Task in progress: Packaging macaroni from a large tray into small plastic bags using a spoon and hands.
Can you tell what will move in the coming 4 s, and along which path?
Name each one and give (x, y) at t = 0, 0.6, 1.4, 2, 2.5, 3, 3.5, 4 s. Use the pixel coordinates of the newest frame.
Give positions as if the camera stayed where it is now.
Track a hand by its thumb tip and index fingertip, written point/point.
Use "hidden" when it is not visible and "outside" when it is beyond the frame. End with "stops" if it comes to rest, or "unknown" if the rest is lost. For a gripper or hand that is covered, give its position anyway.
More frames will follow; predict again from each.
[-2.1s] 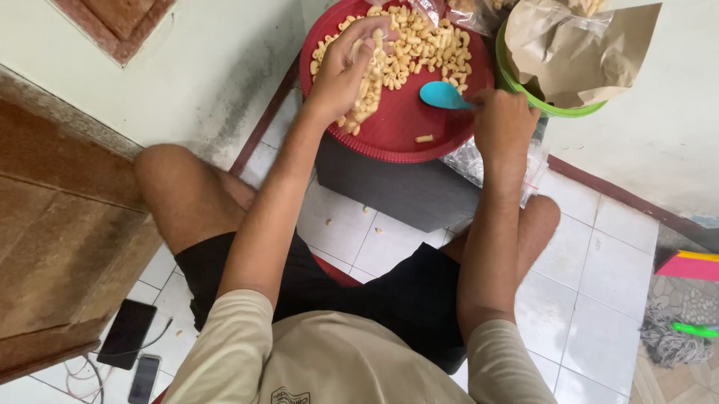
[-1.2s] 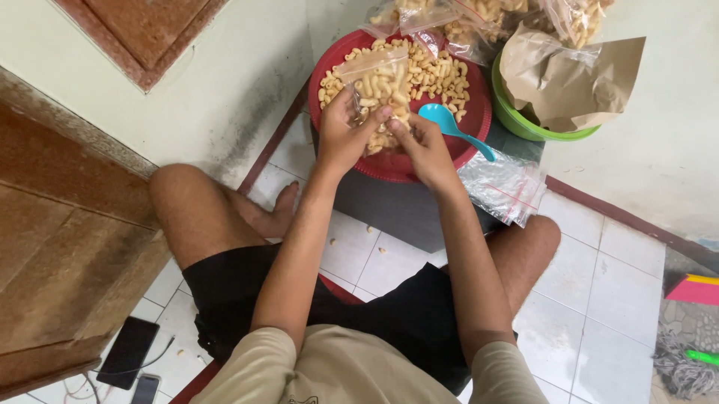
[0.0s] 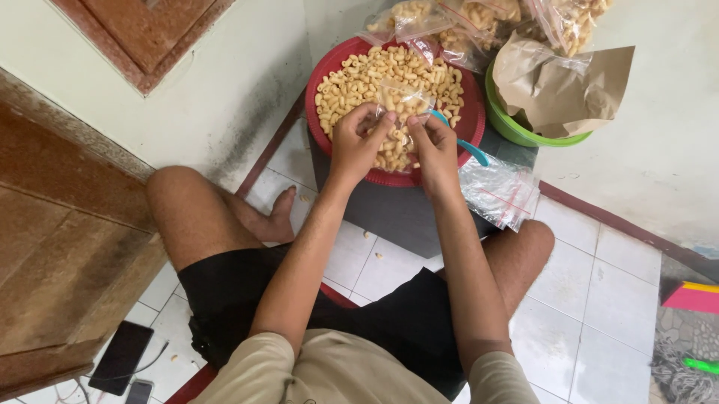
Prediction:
small clear zip bag of macaroni: (399, 126) (400, 133) (398, 136) (398, 147) (388, 134) (387, 136) (394, 144) (400, 145)
left hand: (395, 118)/(390, 117) (398, 116)/(393, 118) (399, 118)/(393, 119) (394, 115)/(389, 119) (368, 102)/(368, 95) (376, 108)/(373, 98) (405, 125)/(401, 118) (402, 124)/(403, 120)
right hand: (413, 118)/(407, 128) (412, 115)/(407, 120) (413, 113)/(406, 126) (431, 108)/(410, 133) (431, 107)/(425, 109) (423, 109)/(422, 109) (413, 119)/(415, 118) (420, 117)/(419, 120)

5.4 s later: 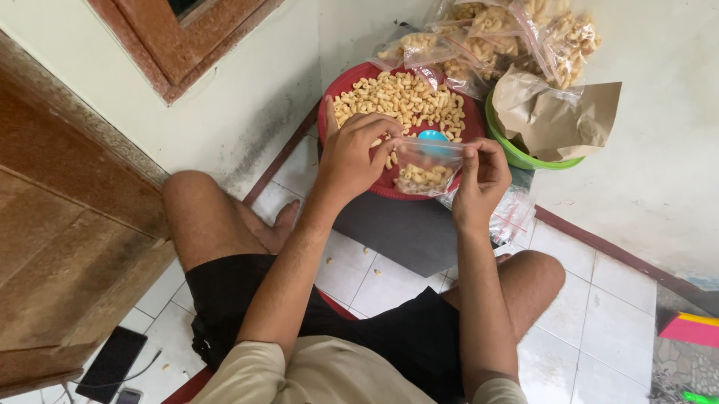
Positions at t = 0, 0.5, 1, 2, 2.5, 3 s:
small clear zip bag of macaroni: (427, 166) (425, 165) (429, 167) (434, 175) (440, 157) (465, 158)
left hand: (399, 142)/(399, 141) (401, 142)/(402, 140) (423, 148)/(427, 139) (429, 153)/(431, 150) (438, 128)/(440, 125) (483, 132)/(484, 129)
right hand: (466, 147)/(463, 151) (464, 148)/(460, 148) (457, 150)/(452, 151) (445, 153)/(441, 151) (488, 147)/(465, 132) (495, 144)/(477, 136)

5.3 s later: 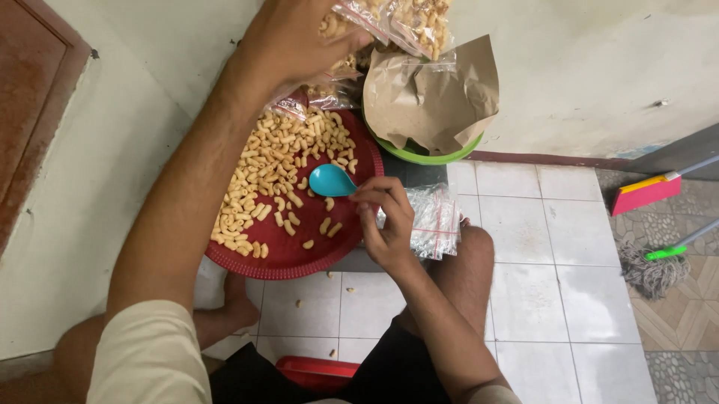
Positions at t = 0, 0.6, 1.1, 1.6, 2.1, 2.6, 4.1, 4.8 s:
small clear zip bag: hidden hidden (399, 220) (406, 218) (378, 215) (284, 247) (263, 266) (258, 275)
left hand: (353, 59)/(351, 14) (278, 264)/(277, 245) (281, 286)/(276, 268) (285, 290)/(281, 272) (295, 284)/(299, 268) (277, 272)/(279, 259) (208, 272)/(243, 293) (193, 273)/(225, 295)
right hand: (363, 201)/(353, 200) (380, 199)/(371, 193) (408, 224)/(427, 208) (433, 223)/(440, 214) (390, 224)/(408, 210) (296, 256)/(309, 240) (295, 266)/(293, 265) (283, 278)/(278, 276)

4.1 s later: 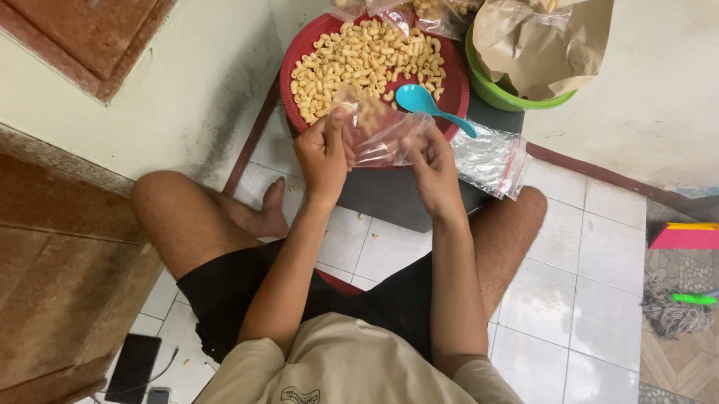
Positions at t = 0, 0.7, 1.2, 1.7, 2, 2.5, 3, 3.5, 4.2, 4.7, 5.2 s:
blue plastic spoon: (431, 107) (431, 107) (431, 107) (431, 107) (431, 107) (431, 107) (431, 107) (431, 107) (427, 89) (389, 128) (379, 95)
small clear zip bag: (376, 130) (365, 140) (362, 142) (350, 133) (363, 143) (356, 153) (352, 150) (340, 153) (326, 157) (320, 156) (340, 134)
left hand: (338, 111)/(352, 148) (320, 112)/(331, 149) (339, 121)/(333, 113) (290, 104)/(292, 126) (375, 188)/(365, 103) (369, 173)/(369, 116) (364, 169)/(360, 119) (360, 166)/(342, 136) (348, 165)/(327, 140) (347, 161)/(321, 143) (371, 129)/(339, 119)
right hand: (405, 139)/(404, 137) (387, 149)/(385, 144) (392, 149)/(390, 145) (391, 149)/(387, 146) (378, 153)/(377, 151) (371, 157)/(368, 157) (369, 161)/(363, 146) (445, 125)/(453, 109) (439, 94)/(437, 95) (413, 122)/(407, 123) (412, 107)/(402, 97)

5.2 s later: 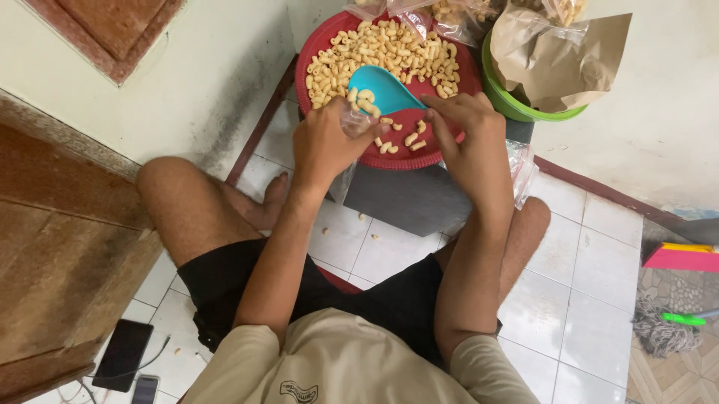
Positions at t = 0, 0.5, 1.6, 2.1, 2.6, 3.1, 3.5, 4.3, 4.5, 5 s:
blue plastic spoon: (399, 97) (455, 103) (406, 135) (403, 102) (449, 107) (388, 133) (394, 137) (409, 94) (394, 97) (434, 123)
small clear zip bag: (353, 132) (350, 122) (347, 134) (348, 137) (343, 132) (334, 134) (332, 136) (347, 137) (346, 136) (336, 132)
left hand: (386, 130)/(353, 118) (382, 118)/(356, 105) (374, 134)/(349, 121) (379, 136)/(355, 122) (372, 131)/(348, 119) (363, 128)/(339, 118) (360, 127)/(336, 118) (381, 133)/(356, 121) (382, 134)/(357, 120) (369, 127)/(345, 117)
right hand: (431, 111)/(422, 100) (473, 112)/(469, 106) (429, 133)/(422, 131) (432, 116)/(420, 105) (466, 120)/(461, 112) (406, 137)/(398, 133) (415, 138)/(407, 133) (438, 110)/(427, 99) (426, 112)/(414, 99) (449, 128)/(446, 125)

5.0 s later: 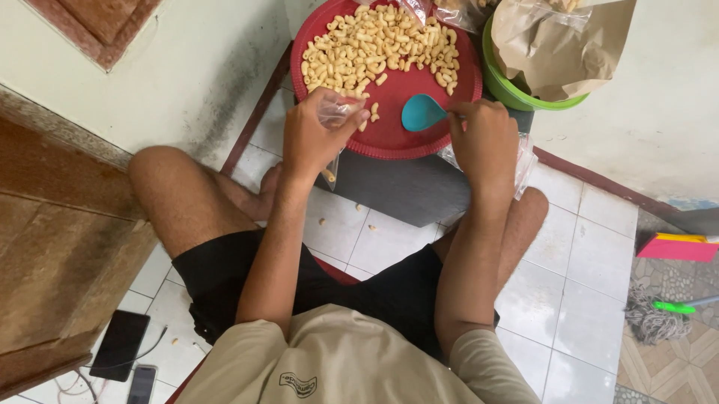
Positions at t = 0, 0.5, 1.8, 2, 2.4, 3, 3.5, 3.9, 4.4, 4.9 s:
blue plastic spoon: (436, 112) (384, 119) (406, 76) (411, 72) (408, 73) (375, 105) (401, 74) (372, 78) (443, 122) (380, 117)
small clear zip bag: (336, 121) (329, 121) (343, 113) (340, 115) (330, 115) (323, 108) (335, 112) (333, 113) (325, 107) (326, 109)
left hand: (370, 116)/(345, 105) (365, 112)/(343, 104) (375, 116)/(348, 100) (375, 116)/(348, 101) (364, 113)/(337, 100) (355, 109)/(328, 87) (361, 115)/(330, 83) (363, 115)/(330, 82) (352, 110)/(323, 84) (352, 110)/(324, 84)
right hand: (451, 117)/(447, 114) (401, 122)/(397, 119) (434, 101)/(425, 84) (441, 99)/(434, 81) (429, 98)/(424, 86) (394, 109)/(392, 106) (432, 93)/(421, 85) (404, 100)/(395, 88) (458, 128)/(455, 122) (398, 117)/(393, 115)

